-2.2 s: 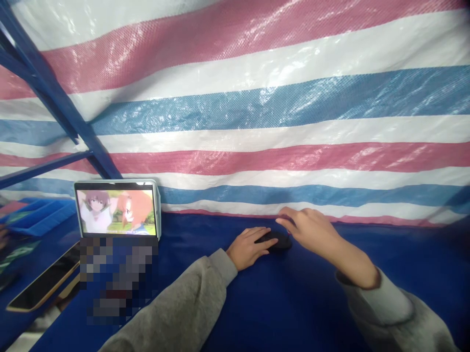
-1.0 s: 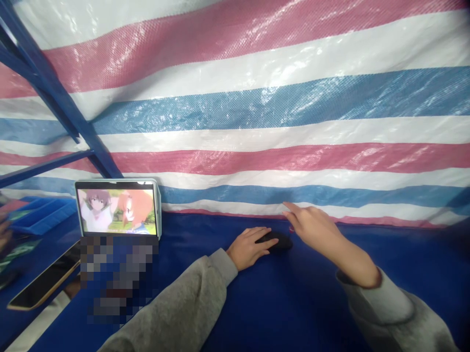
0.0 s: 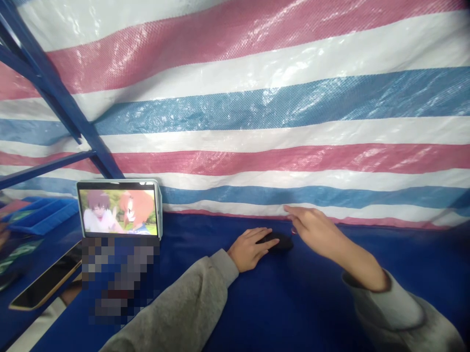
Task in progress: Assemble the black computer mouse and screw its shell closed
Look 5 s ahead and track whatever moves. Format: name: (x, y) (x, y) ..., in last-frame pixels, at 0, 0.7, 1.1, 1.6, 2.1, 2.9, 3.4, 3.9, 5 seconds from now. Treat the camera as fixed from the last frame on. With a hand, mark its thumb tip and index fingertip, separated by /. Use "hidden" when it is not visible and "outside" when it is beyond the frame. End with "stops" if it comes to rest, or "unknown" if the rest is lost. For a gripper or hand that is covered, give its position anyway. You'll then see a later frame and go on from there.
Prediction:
small red and clear screwdriver: (292, 229) (299, 221) (299, 225) (293, 225) (293, 224) (292, 234) (292, 231) (292, 230) (291, 226)
right hand: (294, 216)/(284, 209) (300, 199)/(293, 213) (295, 205)/(305, 223) (294, 207)/(290, 213) (291, 207)/(282, 213) (283, 213)/(276, 207) (290, 213)/(281, 195) (295, 217)/(284, 198) (292, 218)/(287, 220)

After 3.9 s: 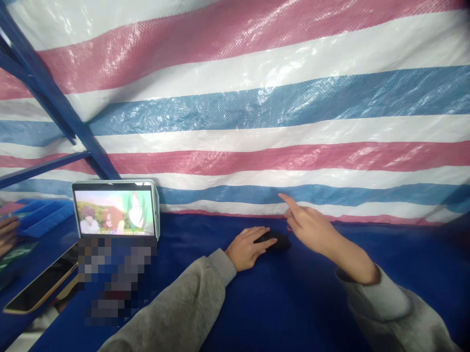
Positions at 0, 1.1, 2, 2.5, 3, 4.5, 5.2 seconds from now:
small red and clear screwdriver: (288, 228) (288, 224) (289, 220) (291, 220) (278, 265) (268, 276) (268, 276)
left hand: (265, 250)/(277, 240) (265, 250)/(276, 240) (265, 250)/(276, 240) (265, 250)/(276, 239) (264, 245)/(269, 230) (256, 239)/(261, 245) (258, 241)/(261, 242)
right hand: (291, 215)/(280, 196) (288, 216)/(283, 218) (284, 213)/(283, 214) (290, 213)/(286, 210) (293, 262)/(277, 260) (274, 248)/(272, 234) (274, 249)/(271, 235)

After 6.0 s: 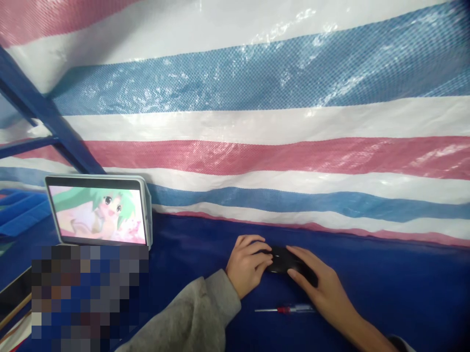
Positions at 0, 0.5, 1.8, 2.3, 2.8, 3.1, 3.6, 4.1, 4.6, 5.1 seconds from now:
small red and clear screwdriver: (286, 309) (286, 309) (286, 309) (286, 309) (289, 311) (322, 242) (313, 238) (317, 239) (311, 239) (308, 246)
left hand: (272, 258)/(275, 263) (271, 257)/(275, 261) (284, 278)/(285, 252) (285, 276)/(287, 251) (284, 271)/(285, 247) (284, 272)/(285, 250) stops
right hand: (291, 270)/(287, 250) (291, 269)/(286, 249) (292, 269)/(286, 248) (292, 265)/(286, 248) (312, 308)/(302, 306) (314, 243)/(312, 246) (309, 240)/(306, 245) (311, 243)/(307, 245) (300, 227)/(306, 237) (303, 234)/(296, 218)

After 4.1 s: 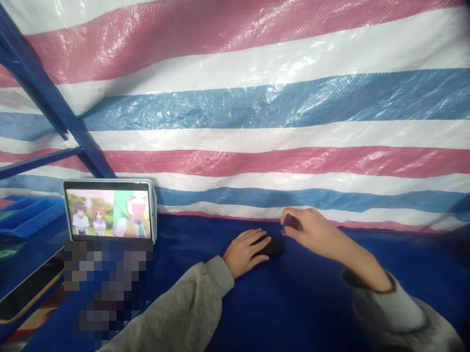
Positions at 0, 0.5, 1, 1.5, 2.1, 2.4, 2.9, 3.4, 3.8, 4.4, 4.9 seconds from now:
right hand: (287, 227)/(284, 230) (279, 217)/(285, 226) (282, 223)/(278, 212) (289, 224)/(270, 211) (289, 226)/(272, 212) (291, 225)/(270, 212) (294, 226)/(273, 211) (289, 221)/(280, 218) (292, 225)/(276, 222) (292, 225)/(273, 215) (291, 226)/(274, 218)

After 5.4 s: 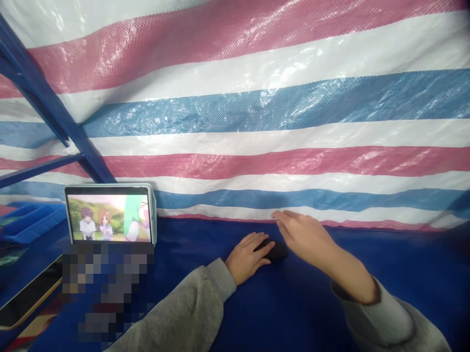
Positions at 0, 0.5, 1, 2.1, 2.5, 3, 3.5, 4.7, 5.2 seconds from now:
small red and clear screwdriver: hidden hidden hidden hidden hidden hidden hidden (289, 225) (279, 273)
left hand: (271, 263)/(275, 244) (271, 262)/(274, 243) (271, 262)/(274, 243) (272, 262)/(275, 243) (271, 262)/(274, 243) (271, 261)/(274, 243) (271, 262)/(274, 243) (271, 261)/(275, 243) (263, 253)/(268, 235)
right hand: (287, 225)/(274, 220) (286, 225)/(273, 215) (286, 225)/(275, 220) (285, 222)/(275, 218) (287, 224)/(275, 217) (285, 222)/(274, 215) (284, 222)/(274, 216) (287, 221)/(273, 213) (290, 272)/(272, 272)

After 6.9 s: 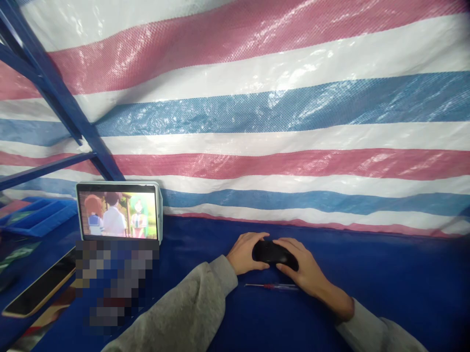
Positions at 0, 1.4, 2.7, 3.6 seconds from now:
orange-brown mouse circuit board: hidden (275, 261) (278, 240) (278, 240)
left hand: (268, 270)/(270, 236) (270, 255)/(268, 234) (268, 245)/(276, 234) (268, 246)/(275, 234)
right hand: (278, 263)/(274, 243) (290, 242)/(284, 236) (286, 248)/(285, 234) (284, 249)/(285, 235)

